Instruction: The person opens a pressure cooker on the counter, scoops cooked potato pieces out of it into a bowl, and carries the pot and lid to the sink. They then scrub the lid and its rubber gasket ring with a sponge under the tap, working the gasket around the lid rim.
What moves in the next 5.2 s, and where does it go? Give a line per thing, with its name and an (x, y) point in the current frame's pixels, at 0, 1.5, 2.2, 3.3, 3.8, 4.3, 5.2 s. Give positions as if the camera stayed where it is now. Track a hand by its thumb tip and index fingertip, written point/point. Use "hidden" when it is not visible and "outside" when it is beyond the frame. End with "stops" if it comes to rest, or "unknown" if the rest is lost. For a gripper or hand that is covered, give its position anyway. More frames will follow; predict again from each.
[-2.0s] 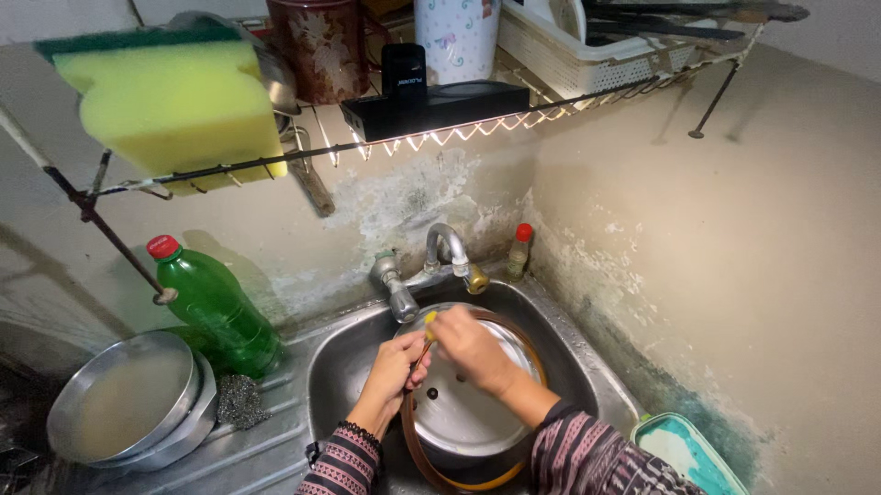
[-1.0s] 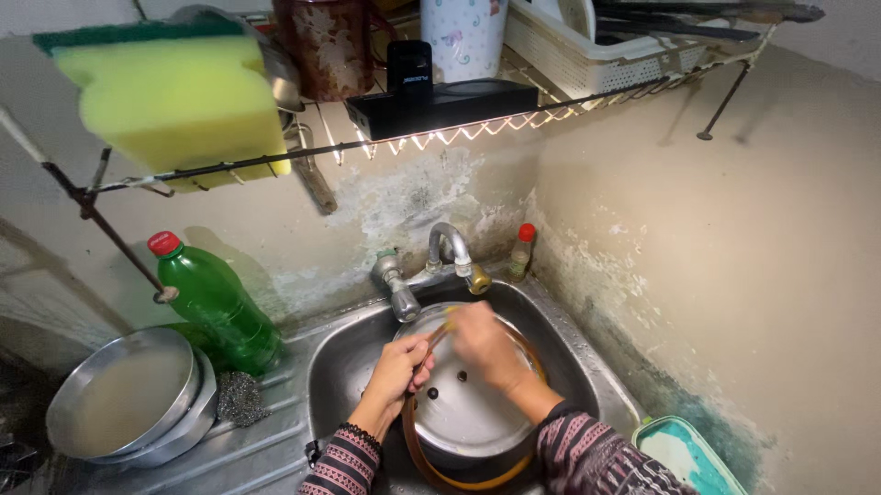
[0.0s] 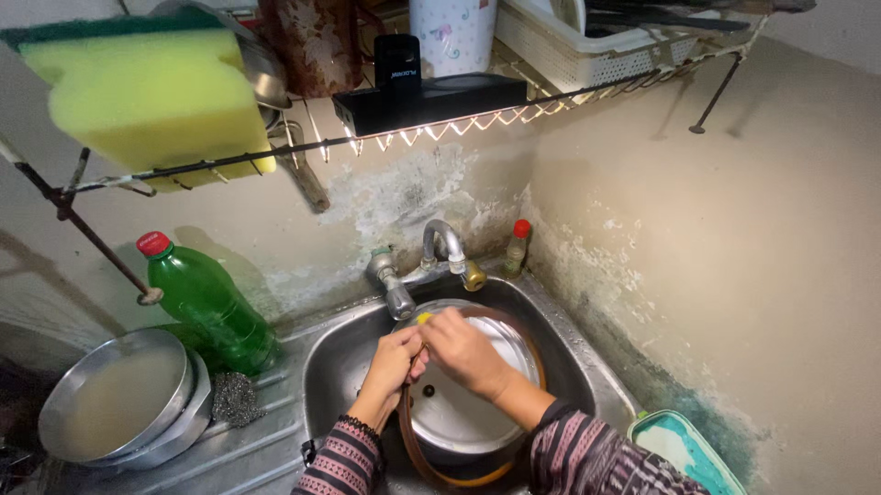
small yellow-green sponge: (424, 319) (457, 313) (483, 288) (469, 293) (464, 293) (458, 299) (474, 317)
right hand: (439, 351)/(430, 331) (465, 331)/(462, 312) (486, 306)/(484, 294) (468, 314)/(464, 296) (463, 316)/(460, 300) (456, 319)/(454, 302) (477, 315)/(471, 299)

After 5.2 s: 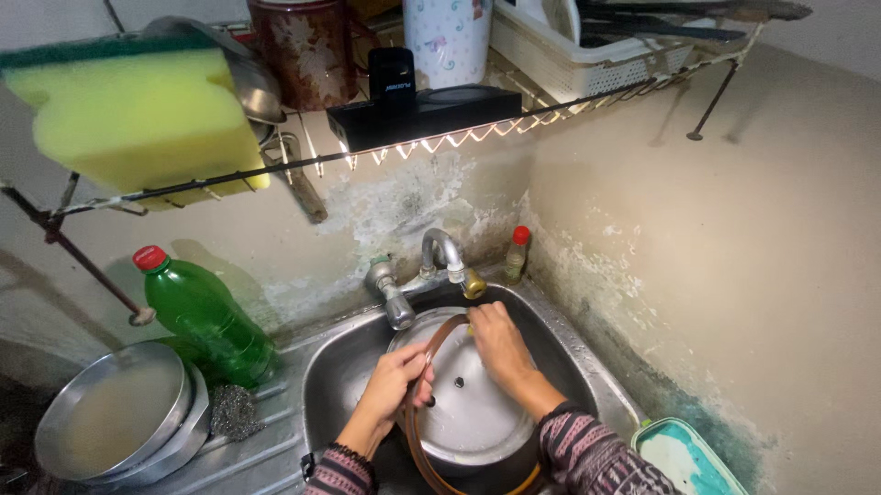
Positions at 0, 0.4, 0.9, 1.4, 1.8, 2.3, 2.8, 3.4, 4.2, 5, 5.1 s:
small yellow-green sponge: (471, 325) (445, 310) (451, 312) (464, 318) (452, 315) (468, 317) (474, 320) (438, 315) (461, 316) (437, 316) (458, 308)
left hand: (421, 356)/(436, 345) (427, 346)/(438, 330) (423, 345)/(434, 348) (425, 351)/(437, 337) (425, 346)/(437, 335) (426, 352)/(437, 340) (429, 360)/(444, 349) (420, 345)/(431, 327) (423, 348)/(438, 336) stops
right hand: (473, 323)/(468, 306) (460, 336)/(450, 316) (453, 332)/(448, 315) (461, 325)/(458, 310) (453, 329)/(449, 313) (465, 324)/(462, 305) (478, 316)/(477, 299) (442, 340)/(438, 322) (463, 322)/(456, 303) (450, 341)/(439, 320) (465, 328)/(460, 310)

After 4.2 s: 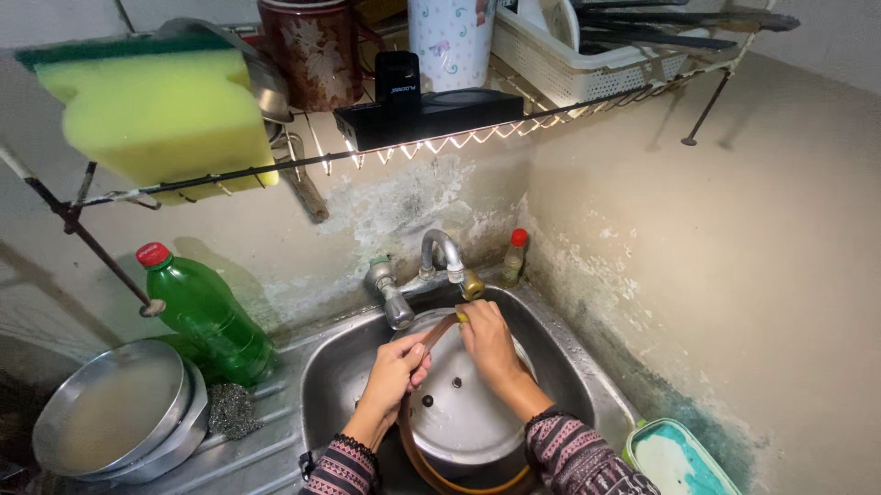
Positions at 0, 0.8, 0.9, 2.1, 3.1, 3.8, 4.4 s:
small yellow-green sponge: (461, 315) (437, 315) (458, 307) (456, 303) (424, 319) (476, 295) (448, 297)
right hand: (462, 322)/(456, 302) (450, 340)/(439, 319) (465, 327)/(460, 309) (457, 331)/(451, 310) (433, 349)/(426, 328) (475, 302)/(472, 286) (450, 318)/(445, 298)

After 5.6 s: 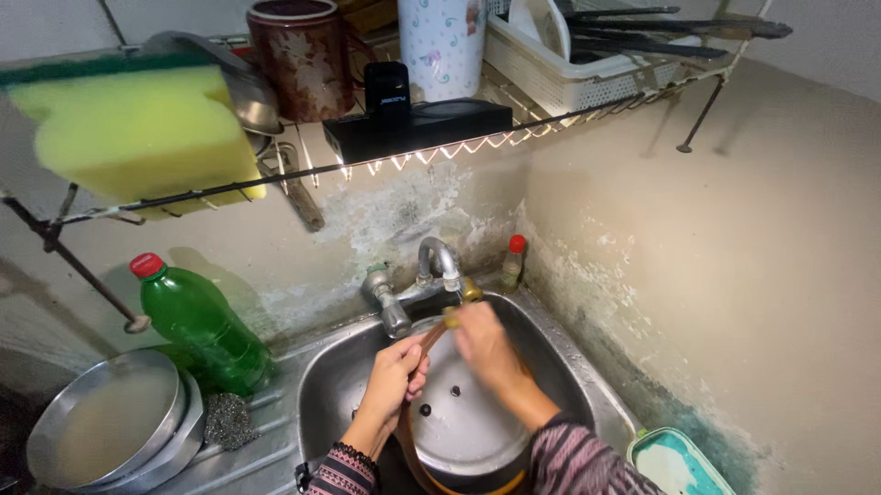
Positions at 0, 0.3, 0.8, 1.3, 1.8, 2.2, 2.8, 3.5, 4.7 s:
small yellow-green sponge: (450, 318) (418, 324) (424, 327) (453, 310) (445, 318) (423, 324) (465, 321) (459, 311) (414, 322)
right hand: (456, 330)/(448, 314) (436, 360)/(424, 337) (445, 352)/(431, 332) (461, 327)/(456, 310) (456, 340)/(450, 327) (439, 347)/(433, 330) (463, 329)/(458, 310) (464, 325)/(456, 305) (438, 349)/(425, 333)

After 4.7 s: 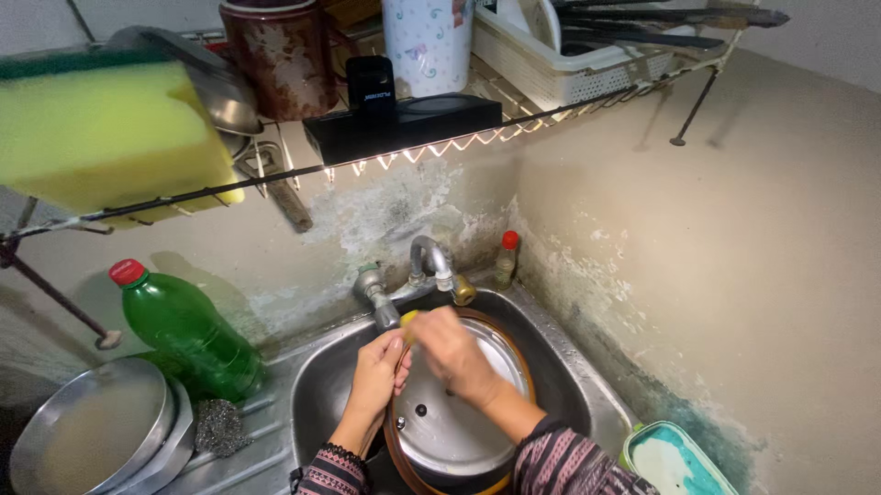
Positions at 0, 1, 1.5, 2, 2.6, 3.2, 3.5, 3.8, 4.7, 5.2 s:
brown rubber gasket ring: (458, 406) (460, 392) (481, 328) (470, 409) (474, 399) (472, 428) (467, 427) (469, 455) (475, 454) (476, 452)
small yellow-green sponge: (409, 322) (523, 342) (566, 330) (522, 486) (513, 423) (500, 417) (501, 400) (506, 385) (479, 379) (471, 373)
left hand: (401, 338)/(416, 331) (412, 332)/(429, 321) (405, 338)/(413, 326) (419, 376)/(398, 340) (418, 379)/(423, 339) (428, 385)/(436, 363) (434, 392)/(443, 377) (438, 392)/(448, 380) (444, 388)/(454, 382) (437, 384)/(449, 375)
right hand: (433, 349)/(420, 332) (516, 333)/(518, 316) (562, 323)/(565, 303) (517, 481)/(514, 451) (530, 426)/(522, 403) (516, 431)/(510, 406) (512, 404)/(515, 384) (517, 388)/(524, 361) (478, 378)/(483, 363) (471, 370)/(477, 358)

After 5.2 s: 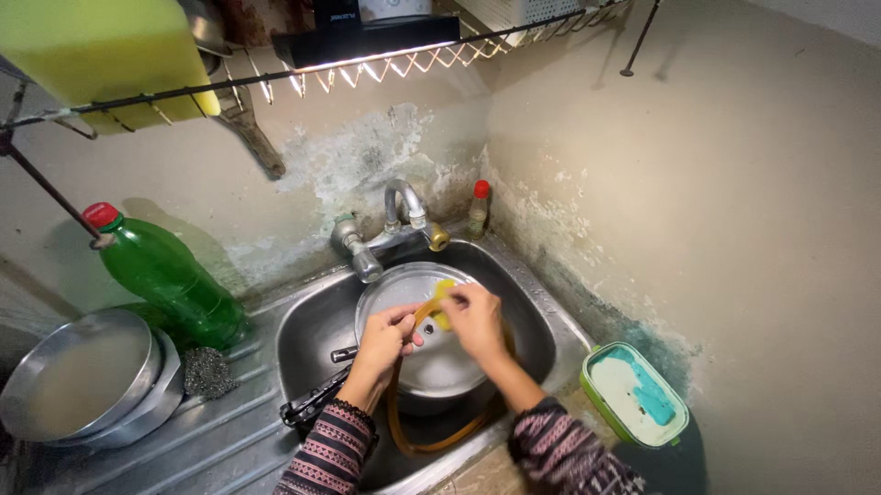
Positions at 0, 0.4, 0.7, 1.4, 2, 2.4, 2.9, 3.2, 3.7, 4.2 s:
small yellow-green sponge: (443, 302) (451, 299) (428, 307) (422, 302) (414, 302) (408, 300) (426, 291) (415, 299) (413, 299) (432, 287)
right hand: (443, 299)/(449, 289) (450, 291)/(456, 286) (430, 309)/(430, 298) (424, 308)/(426, 299) (420, 311)/(420, 301) (415, 318)/(411, 304) (434, 309)/(428, 293) (427, 322)/(416, 304) (426, 320)/(419, 303) (443, 306)/(435, 285)

